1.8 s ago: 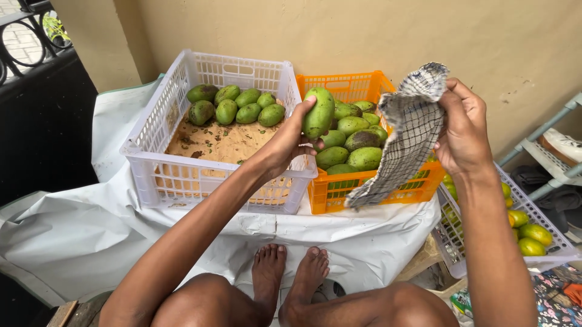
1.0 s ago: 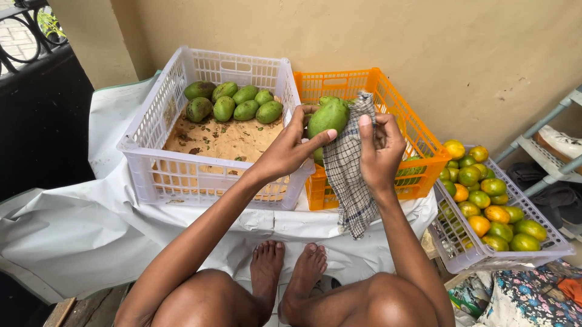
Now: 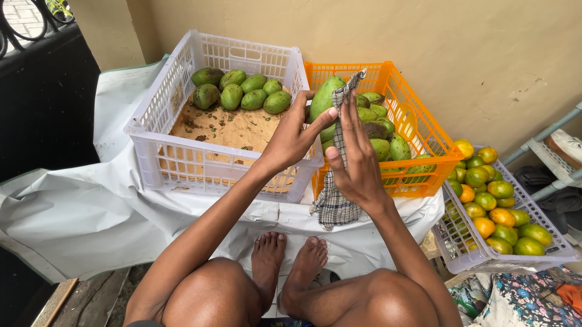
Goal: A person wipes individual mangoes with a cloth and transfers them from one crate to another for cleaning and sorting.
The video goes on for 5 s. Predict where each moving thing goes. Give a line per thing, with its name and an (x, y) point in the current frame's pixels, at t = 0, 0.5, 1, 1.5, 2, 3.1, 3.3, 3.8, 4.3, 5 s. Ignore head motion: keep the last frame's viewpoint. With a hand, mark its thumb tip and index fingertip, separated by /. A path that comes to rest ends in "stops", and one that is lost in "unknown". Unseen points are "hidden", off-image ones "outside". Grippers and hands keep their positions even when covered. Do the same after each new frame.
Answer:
green mango: (326, 99) (343, 117) (332, 104) (332, 108) (337, 109) (333, 121) (331, 111) (337, 127) (328, 108) (336, 114)
left hand: (332, 114)/(323, 98) (342, 124)/(343, 110) (337, 117)/(327, 92) (340, 122)/(332, 95) (341, 124)/(334, 94) (344, 140)/(338, 100) (341, 123)/(326, 86) (348, 145)/(341, 110) (339, 125)/(327, 97) (346, 129)/(334, 100)
right hand: (330, 149)/(342, 98) (378, 138)/(366, 98) (364, 137)/(351, 109) (348, 133)/(347, 108) (361, 122)/(364, 97) (364, 119)/(357, 96) (366, 119)/(366, 99) (366, 126)/(353, 100) (352, 133)/(357, 93) (366, 127)/(358, 96)

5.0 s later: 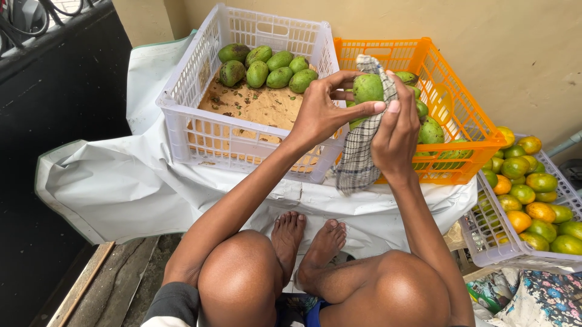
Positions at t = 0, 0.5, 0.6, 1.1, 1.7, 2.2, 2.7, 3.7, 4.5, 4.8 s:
green mango: (367, 90) (379, 98) (378, 95) (366, 74) (360, 71) (363, 96) (367, 99) (390, 104) (379, 106) (360, 79)
checkered cloth: (363, 138) (376, 141) (378, 141) (365, 128) (360, 126) (364, 139) (363, 141) (380, 143) (375, 143) (362, 127)
left hand: (377, 107)/(365, 76) (383, 119)/(376, 77) (382, 117)/(373, 76) (370, 93)/(357, 60) (366, 87)/(360, 51) (365, 115)/(372, 79) (366, 119)/(373, 87) (393, 128)/(399, 81) (384, 114)/(383, 80) (375, 93)/(360, 55)
right hand: (400, 105)/(392, 71) (418, 101)/(401, 92) (414, 96)/(402, 92) (384, 103)/(394, 69) (377, 108)/(383, 63) (378, 98)/(383, 74) (395, 98)/(393, 98) (430, 105)/(399, 83) (411, 96)/(405, 89) (383, 100)/(389, 63)

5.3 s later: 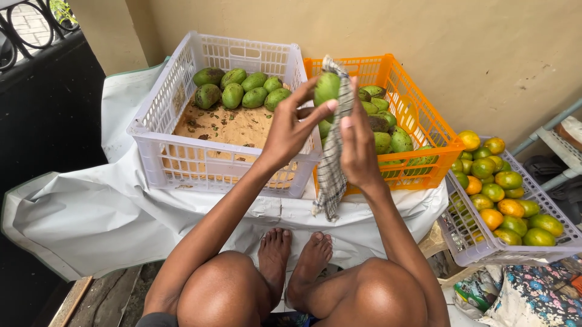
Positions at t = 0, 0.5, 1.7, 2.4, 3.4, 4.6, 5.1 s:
green mango: (327, 91) (345, 109) (331, 95) (347, 120) (338, 105) (339, 103) (352, 130)
checkered cloth: (334, 143) (337, 155) (338, 146) (341, 157) (335, 151) (334, 152) (355, 161)
left hand: (335, 105)/(326, 75) (346, 128)/(344, 88) (340, 110)/(328, 75) (350, 137)/(351, 95) (338, 119)/(333, 86) (338, 118)/(330, 82) (350, 149)/(352, 112)
right hand: (350, 118)/(350, 80) (365, 125)/(383, 93) (361, 115)/(355, 96) (371, 129)/(371, 87) (362, 126)/(361, 90) (364, 127)/(365, 89) (382, 125)/(365, 103)

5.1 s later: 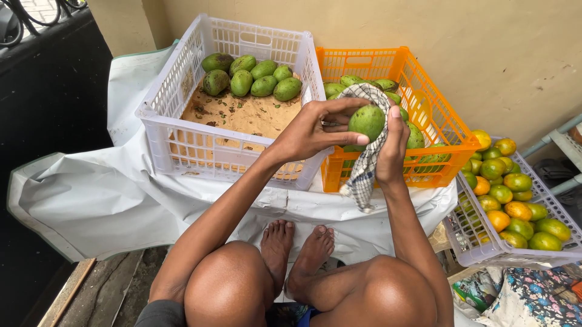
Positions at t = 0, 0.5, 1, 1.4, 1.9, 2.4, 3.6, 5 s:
green mango: (366, 123) (361, 113) (344, 90) (356, 98) (361, 114) (356, 103) (366, 123) (358, 126)
checkered cloth: (367, 154) (353, 148) (348, 133) (350, 150) (354, 152) (351, 147) (380, 158) (362, 148)
left hand: (364, 142)/(368, 104) (364, 130)/(366, 90) (352, 111)/(345, 77) (352, 111)/(345, 76) (361, 132)/(363, 91) (357, 120)/(356, 83) (364, 140)/(373, 99) (355, 140)/(363, 106)
right hand: (398, 119)/(380, 95) (388, 122)/(382, 81) (362, 127)/(361, 86) (380, 118)/(377, 83) (383, 122)/(382, 78) (382, 129)/(390, 85) (400, 108)/(371, 89) (380, 120)/(368, 98)

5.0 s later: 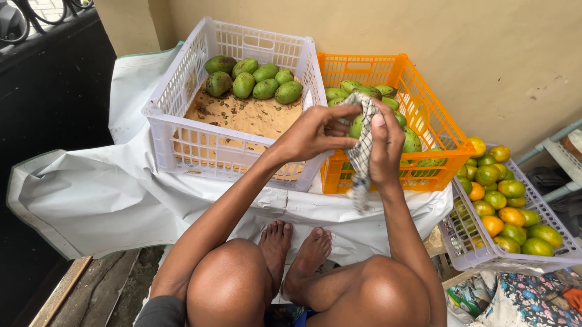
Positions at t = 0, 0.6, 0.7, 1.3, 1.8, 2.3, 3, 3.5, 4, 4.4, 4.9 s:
green mango: (359, 127) (351, 94) (353, 111) (358, 102) (357, 124) (366, 114) (362, 116) (357, 114) (365, 108) (365, 122) (353, 101)
checkered cloth: (362, 148) (350, 136) (353, 140) (362, 139) (360, 147) (365, 146) (369, 145) (360, 146) (360, 148) (368, 155) (346, 138)
left hand: (356, 141)/(364, 108) (359, 116)/(351, 77) (355, 126)/(357, 91) (360, 121)/(362, 82) (355, 143)/(363, 105) (366, 135)/(369, 92) (361, 135)/(349, 106) (359, 134)/(352, 95) (366, 130)/(364, 88) (367, 149)/(366, 105) (356, 128)/(350, 89)
right hand: (381, 122)/(369, 101) (372, 119)/(374, 86) (375, 117)/(371, 85) (387, 118)/(382, 86) (376, 118)/(363, 101) (411, 115)/(377, 111) (403, 107)/(385, 101) (391, 117)/(393, 81) (404, 116)/(386, 95) (399, 114)/(369, 85) (369, 115)/(385, 77)

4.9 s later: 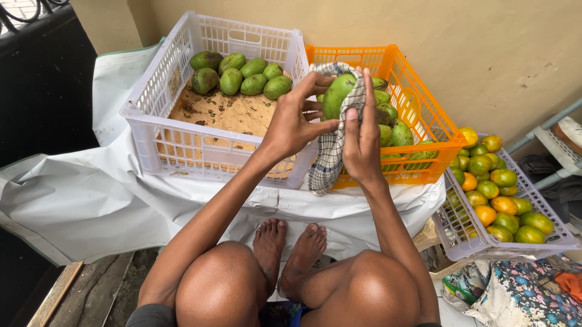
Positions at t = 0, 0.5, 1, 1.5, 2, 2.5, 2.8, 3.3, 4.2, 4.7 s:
green mango: (339, 96) (348, 111) (341, 79) (351, 102) (354, 110) (339, 95) (346, 119) (348, 97) (360, 112) (361, 104)
checkered cloth: (333, 134) (345, 147) (327, 137) (342, 146) (352, 146) (328, 135) (347, 150) (331, 135) (363, 147) (366, 145)
left hand: (344, 123)/(336, 84) (340, 135)/(346, 98) (336, 99)/(328, 66) (349, 119)/(349, 83) (351, 132)/(354, 90) (340, 114)/(343, 75) (342, 133)/(353, 97) (338, 122)/(347, 82) (358, 133)/(362, 90) (353, 123)/(357, 82)
right hand: (356, 110)/(371, 70) (371, 110)/(385, 79) (351, 112)/(369, 71) (374, 111)/(365, 77) (366, 125)/(388, 103) (352, 108)/(360, 72) (375, 95)/(348, 88) (361, 117)/(371, 80) (381, 117)/(396, 98) (369, 98)/(374, 76)

